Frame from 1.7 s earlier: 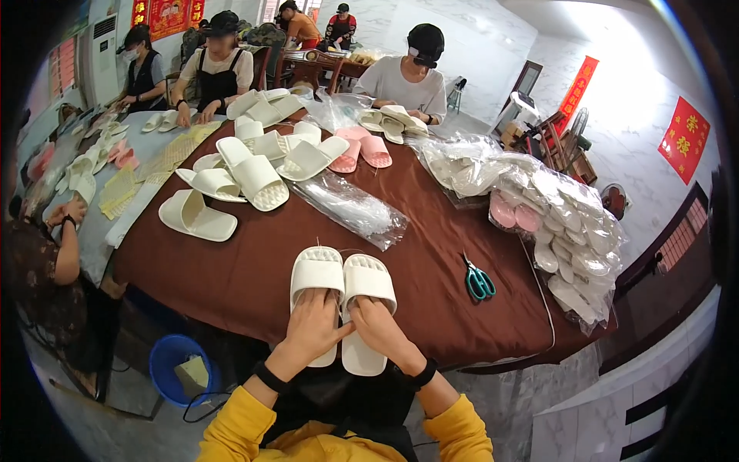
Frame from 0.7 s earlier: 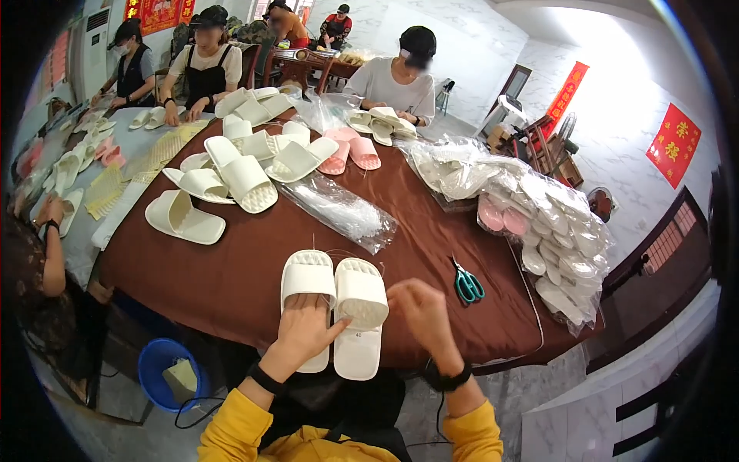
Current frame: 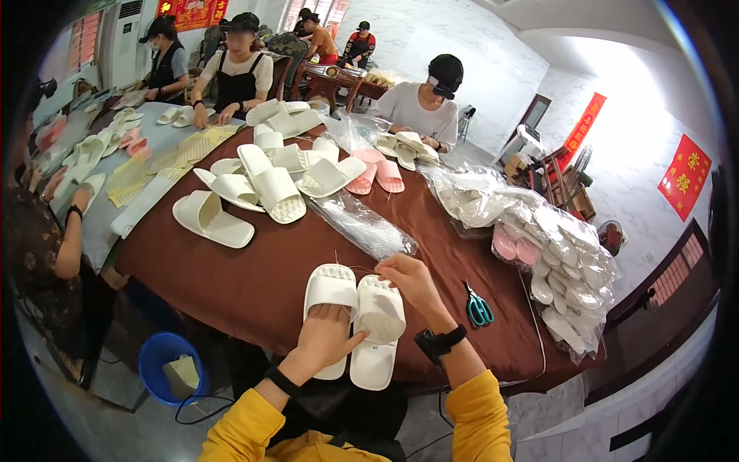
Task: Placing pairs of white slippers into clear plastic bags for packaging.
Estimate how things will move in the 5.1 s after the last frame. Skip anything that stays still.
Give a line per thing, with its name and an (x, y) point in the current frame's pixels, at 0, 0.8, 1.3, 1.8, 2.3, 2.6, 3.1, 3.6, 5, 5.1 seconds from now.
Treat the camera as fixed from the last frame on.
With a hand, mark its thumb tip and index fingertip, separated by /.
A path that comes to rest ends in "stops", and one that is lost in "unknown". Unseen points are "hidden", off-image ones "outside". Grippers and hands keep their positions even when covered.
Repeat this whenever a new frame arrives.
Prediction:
left hand: (365, 334)/(344, 311) (366, 331)/(347, 307) (334, 294)/(339, 283) (352, 279)/(352, 272) (346, 278)/(349, 277) (350, 280)/(351, 279) (348, 281)/(351, 277) (347, 281)/(351, 277) (369, 373)/(369, 341) (385, 392)/(385, 356)
right hand: (383, 268)/(380, 266) (358, 273)/(355, 269) (359, 280)/(355, 275) (355, 281)/(352, 278) (370, 274)/(370, 266) (368, 276)/(364, 272) (361, 279)/(357, 274) (359, 281)/(356, 276) (374, 268)/(372, 269) (385, 268)/(382, 268)

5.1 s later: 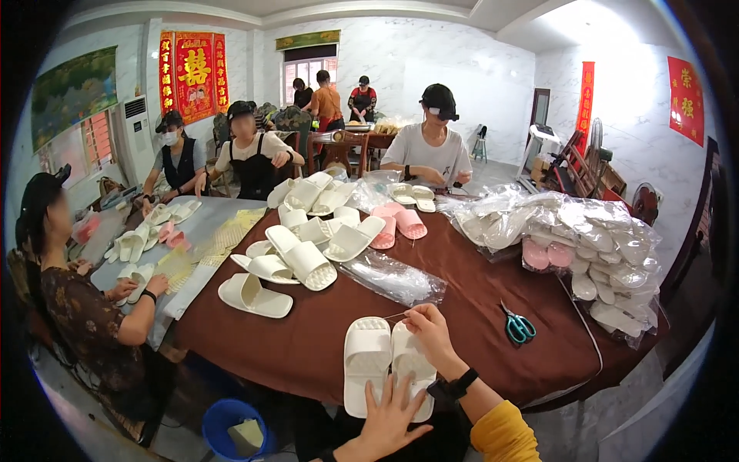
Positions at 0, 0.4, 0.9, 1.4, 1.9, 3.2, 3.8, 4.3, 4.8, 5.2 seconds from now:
pair of white slippers: (390, 365) (389, 363) (325, 346) (259, 312) (250, 313) stops
pair of white slippers: hidden hidden hidden (610, 314) (610, 314) (436, 274) (410, 340) (440, 370) (436, 372) (432, 374)
clear plastic bag: hidden hidden hidden (612, 314) (612, 314) (421, 279) (409, 333) (420, 355) (414, 360) (416, 361)
left hand: (429, 424)/(424, 391) (443, 412)/(439, 384) (352, 389)/(360, 371) (267, 347)/(273, 333) (323, 365)/(326, 345) (381, 377)/(334, 319) (346, 339)/(345, 310) (351, 347)/(364, 338) (379, 386)/(377, 363) (391, 411)/(422, 390)
right hand: (411, 311)/(410, 312) (449, 334)/(446, 331) (453, 350)/(449, 348) (445, 354)/(440, 351) (570, 304)/(572, 296) (526, 212)/(505, 209) (486, 289)/(477, 281) (463, 331)/(474, 306) (465, 361)/(461, 338) (459, 353)/(450, 332)

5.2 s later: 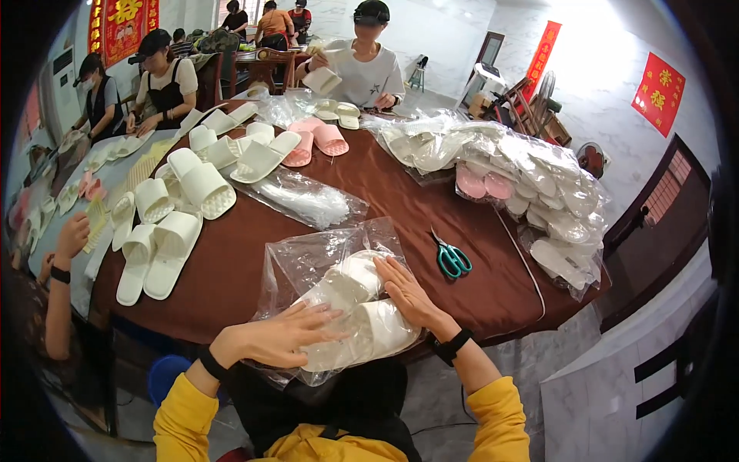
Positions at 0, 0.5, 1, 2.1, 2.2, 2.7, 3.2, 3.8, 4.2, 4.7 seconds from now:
pair of white slippers: (358, 312) (354, 310) (256, 310) (318, 292) stops
clear plastic bag: (337, 298) (340, 296) (330, 300) (313, 295) stops
teal-handled scissors: (449, 256) (449, 256) (449, 256) (449, 256) (449, 256) (449, 261) (380, 342) (363, 324) (432, 269) (442, 264)
left hand: (316, 358)/(348, 332) (346, 330)/(354, 316) (250, 327)/(259, 313) (318, 315)/(315, 295) (317, 317)/(315, 297) (317, 321)/(316, 315) (311, 316)/(310, 312) (313, 317)/(313, 315) (292, 324)/(293, 322) (124, 301)/(137, 316)
right hand: (388, 287)/(377, 262) (385, 288)/(377, 261) (376, 297)/(373, 266) (401, 282)/(392, 273) (429, 270)/(422, 260) (456, 275)/(460, 250) (395, 352)/(370, 345) (355, 331)/(366, 343) (433, 272)/(439, 259) (364, 216)/(360, 210)

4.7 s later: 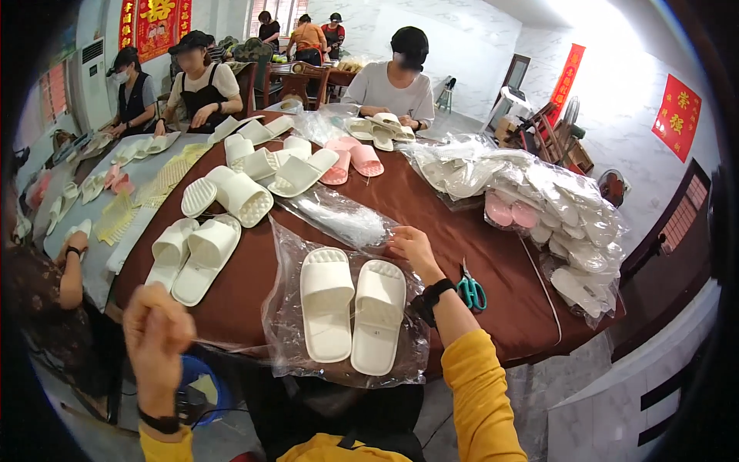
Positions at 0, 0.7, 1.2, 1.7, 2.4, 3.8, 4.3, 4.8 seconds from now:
thin plastic tie: hidden hidden (443, 233) (434, 276) (400, 398) hidden hidden hidden
left hand: (162, 304)/(173, 320) (140, 382)/(146, 384) (156, 379)/(157, 372) (300, 391)/(317, 381) (349, 394)/(346, 387) (365, 364)/(352, 310) (364, 363)/(353, 316) (365, 352)/(353, 325)
right hand: (395, 237)/(391, 232) (402, 232)/(401, 239) (472, 230)/(470, 232) (561, 281)/(558, 276) (528, 381)/(516, 382) (363, 322)/(375, 293) (367, 332)/(367, 307) (364, 337)/(360, 314)

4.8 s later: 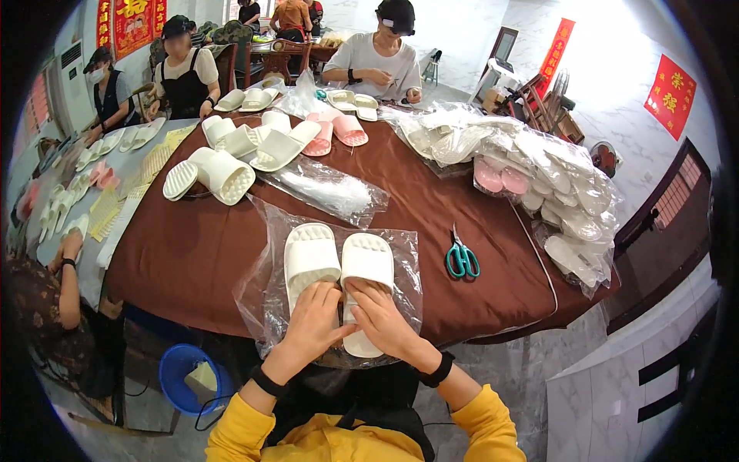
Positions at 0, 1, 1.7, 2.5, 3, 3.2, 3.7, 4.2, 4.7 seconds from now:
left hand: (357, 325)/(343, 297) (351, 301)/(336, 300) (344, 296)/(339, 292) (322, 241)/(330, 234) (322, 243)/(327, 236) (324, 246)/(327, 240) (327, 250)/(330, 244) (326, 250)/(328, 245) (327, 254)/(328, 252)
right hand: (356, 310)/(350, 286) (363, 227)/(356, 224) (335, 242)/(328, 234) (339, 255)/(341, 228) (345, 240)/(343, 236) (345, 243)/(344, 237) (343, 245)/(343, 240) (339, 248)/(340, 244) (335, 255)/(338, 250)

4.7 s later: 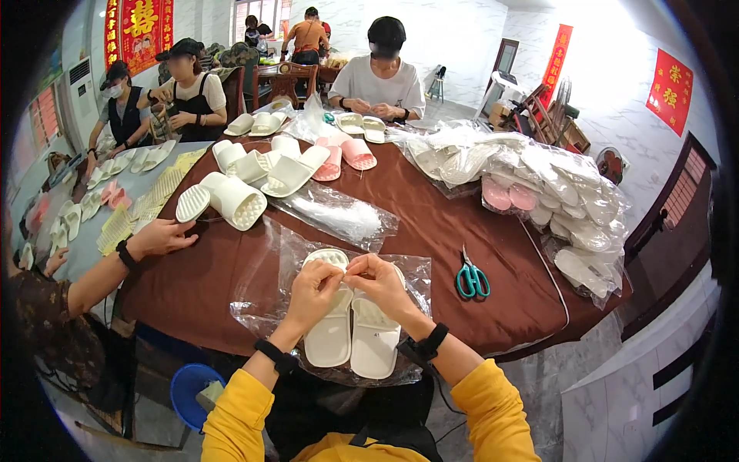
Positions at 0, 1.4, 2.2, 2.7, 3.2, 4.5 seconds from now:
pair of white slippers: (352, 316) (354, 310) (204, 247) (183, 251) stops
clear plastic bag: (334, 305) (334, 305) (334, 305) (346, 313) (342, 310) (349, 311)
bagged pair of white slippers: (584, 274) (584, 274) (584, 274) (584, 274) (584, 274) (526, 276)
left hand: (340, 279)/(341, 276) (315, 262)/(319, 268) (191, 246)/(183, 217) (330, 349)/(333, 309) (305, 364)/(315, 322) (323, 374)/(321, 330)
right hand: (348, 280)/(351, 275) (407, 284)/(406, 273) (395, 303)/(402, 282) (378, 308)/(385, 281) (503, 271)/(502, 265) (564, 321)/(575, 323)

